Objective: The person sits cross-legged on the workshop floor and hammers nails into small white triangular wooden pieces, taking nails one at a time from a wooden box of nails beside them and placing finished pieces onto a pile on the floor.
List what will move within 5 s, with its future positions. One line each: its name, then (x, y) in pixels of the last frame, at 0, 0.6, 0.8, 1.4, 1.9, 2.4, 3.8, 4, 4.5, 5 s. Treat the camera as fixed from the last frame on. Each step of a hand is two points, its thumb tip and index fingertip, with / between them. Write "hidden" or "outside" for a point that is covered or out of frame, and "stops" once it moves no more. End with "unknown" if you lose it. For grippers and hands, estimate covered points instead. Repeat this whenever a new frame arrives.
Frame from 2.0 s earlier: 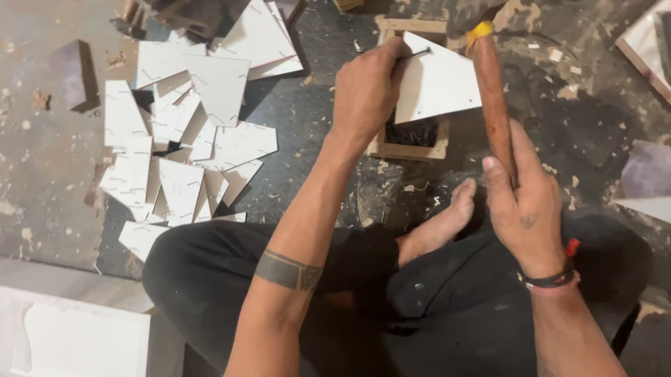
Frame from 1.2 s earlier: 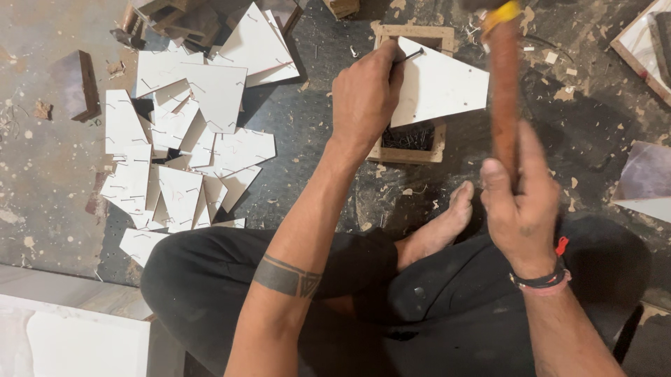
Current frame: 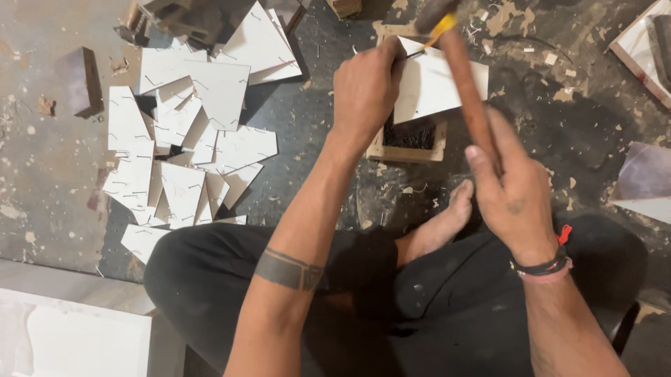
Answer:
wooden-handled hammer with yellow band: (469, 96) (489, 104) (540, 103) (524, 97) (497, 50) (480, 68) (489, 66) (492, 64) (477, 66) (512, 59)
white tapered wooden assembly: (433, 82) (434, 81) (436, 83) (435, 92) (444, 84) (440, 100) (453, 93) (440, 94) (444, 88) (422, 87)
long black nail used as a punch: (413, 54) (412, 54) (397, 49) (403, 76) (433, 105) (403, 94) (455, 69) hidden hidden hidden
left hand: (402, 57)/(396, 58) (399, 61)/(394, 54) (390, 58)/(385, 57) (397, 86)/(390, 83) (431, 119)/(426, 109) (394, 101)/(392, 93) (439, 83)/(439, 70) (389, 66)/(387, 69) (417, 71)/(420, 74) (363, 90)/(362, 92)
right hand: (475, 152)/(495, 113) (485, 157)/(494, 124) (501, 157)/(509, 139) (492, 136)/(505, 125) (470, 93)/(506, 61) (465, 112)/(483, 79) (475, 99)/(483, 83) (479, 100)/(488, 83) (466, 112)/(490, 76) (481, 106)/(499, 87)

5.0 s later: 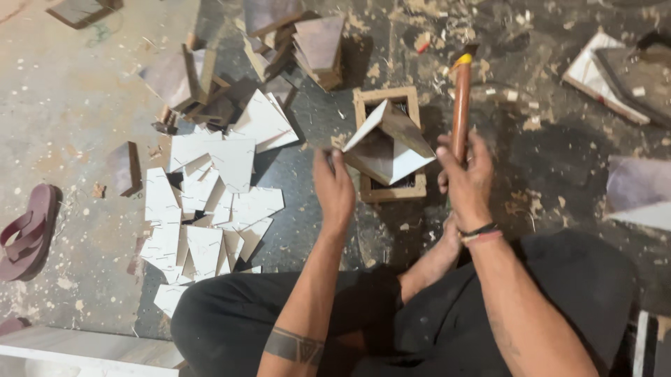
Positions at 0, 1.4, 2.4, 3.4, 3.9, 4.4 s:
wooden-handled hammer with yellow band: (460, 113) (439, 151) (464, 158) (455, 205) (451, 225) (447, 227)
white tapered wooden assembly: (388, 143) (396, 162) (407, 154) (413, 151) (406, 154) (402, 155)
long black nail used as a punch: hidden (363, 94) (384, 132) (394, 177) stops
left hand: (337, 152)/(339, 153) (356, 103)/(366, 105) (374, 139)/(374, 139) (387, 182)/(384, 177) (380, 187)/(380, 180) (373, 198)/(381, 183)
right hand: (442, 154)/(456, 135) (426, 198)/(441, 172) (444, 202)/(457, 181) (443, 248)/(452, 220) (449, 267)/(439, 258) (447, 271)/(439, 252)

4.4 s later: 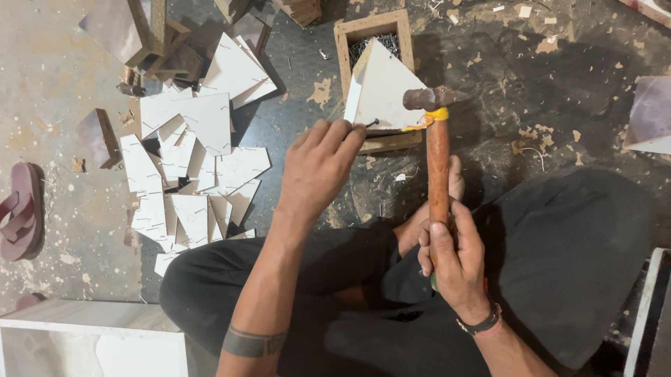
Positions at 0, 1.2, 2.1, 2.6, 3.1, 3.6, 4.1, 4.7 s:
wooden-handled hammer with yellow band: (438, 174) (450, 182) (458, 191) (443, 193) (435, 184) (488, 172) (462, 177) (336, 156)
white tapered wooden assembly: (382, 91) (375, 97) (374, 100) (368, 103) (366, 101) (376, 100) (379, 102) (247, 146)
long black nail used as a punch: (370, 124) (364, 129) (359, 131) (358, 133) (354, 135) hidden hidden hidden
left hand: (350, 146)/(358, 128) (348, 153)/(352, 137) (343, 154)/(348, 137) (341, 157)/(346, 137) (339, 159)/(345, 141) (399, 165)/(398, 153) (373, 139)/(356, 116) (246, 153)/(227, 148)
right hand: (438, 223)/(430, 202) (449, 227)/(450, 196) (454, 242)/(452, 206) (447, 242)/(446, 205) (440, 228)/(439, 195) (475, 218)/(470, 186) (458, 221)/(448, 196) (337, 170)/(333, 168)

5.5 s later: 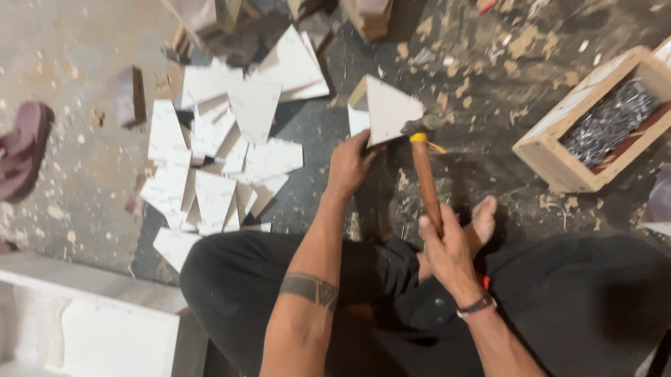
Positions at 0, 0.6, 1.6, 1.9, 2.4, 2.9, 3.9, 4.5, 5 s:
wooden-handled hammer with yellow band: (427, 186) (521, 174) (442, 187) (506, 178) (493, 172) (427, 187) (452, 181) (427, 184) (421, 176)
white tapered wooden assembly: (384, 111) (384, 111) (381, 117) (380, 119) (376, 120) (374, 119) (372, 120) (367, 118) (365, 118)
left hand: (382, 149)/(373, 130) (383, 147)/(375, 131) (379, 154)/(371, 138) (378, 152)/(371, 137) (376, 152)/(369, 137) (372, 161)/(360, 130) (369, 140)/(362, 123) (365, 137)/(359, 119) (363, 139)/(356, 119)
right hand: (423, 212)/(426, 200) (474, 214)/(456, 203) (428, 205)/(415, 211) (481, 212)/(457, 210) (471, 210)/(451, 210) (431, 210)/(423, 224) (430, 205)/(424, 212) (430, 199)/(422, 215) (427, 197)/(424, 213)

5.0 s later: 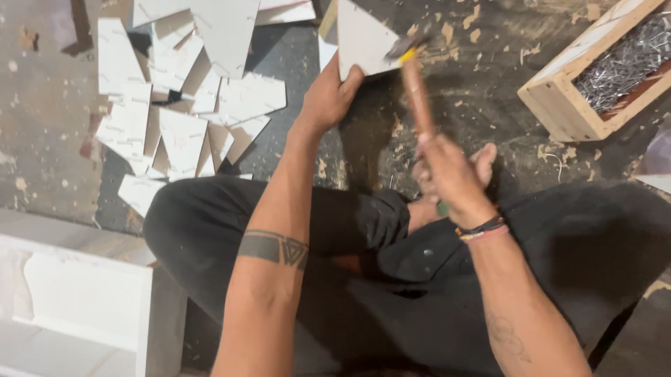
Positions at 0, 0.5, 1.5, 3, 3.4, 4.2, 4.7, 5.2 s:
wooden-handled hammer with yellow band: (421, 113) (433, 114) (431, 121) (416, 115) (390, 93) (383, 103) (381, 98) (386, 88)
white tapered wooden assembly: (360, 42) (358, 44) (370, 62) (357, 79) (354, 80) (348, 78) stops
left hand: (357, 67)/(348, 43) (354, 64)/(347, 43) (374, 77)/(335, 1) (358, 64)/(304, 34) (322, 54)/(322, 42) (314, 49)/(308, 36) (316, 50)/(307, 36) (318, 47)/(314, 33)
right hand: (427, 136)/(422, 155) (437, 135)/(424, 157) (431, 139)/(420, 154) (416, 139)/(409, 155) (398, 125)/(393, 138) (381, 118)/(391, 129) (386, 123)/(396, 131) (389, 122)/(394, 132)

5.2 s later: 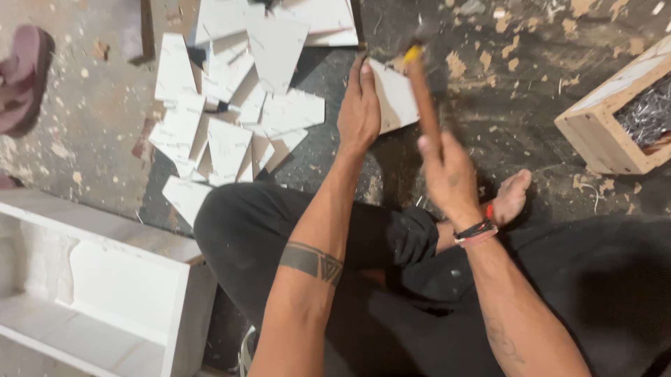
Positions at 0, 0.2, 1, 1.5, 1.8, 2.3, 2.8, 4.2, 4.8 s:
wooden-handled hammer with yellow band: (426, 110) (529, 131) (431, 123) (453, 133) (456, 132) (454, 129) (454, 129) hidden hidden
white tapered wooden assembly: (390, 96) (392, 96) (391, 96) (388, 102) (411, 107) (644, 156) outside hidden hidden
left hand: (364, 68)/(360, 54) (364, 69)/(361, 55) (370, 67)/(359, 53) (383, 72)/(359, 60) (394, 78)/(386, 60) (587, 126)/(608, 100) outside outside (434, 86)/(413, 63)
right hand: (428, 143)/(432, 154) (455, 151)/(439, 165) (431, 150)/(432, 158) (441, 151)/(445, 158) (446, 143)/(480, 110) (637, 172)/outside outside (323, 166)/(326, 143) (352, 35)/(357, 13)

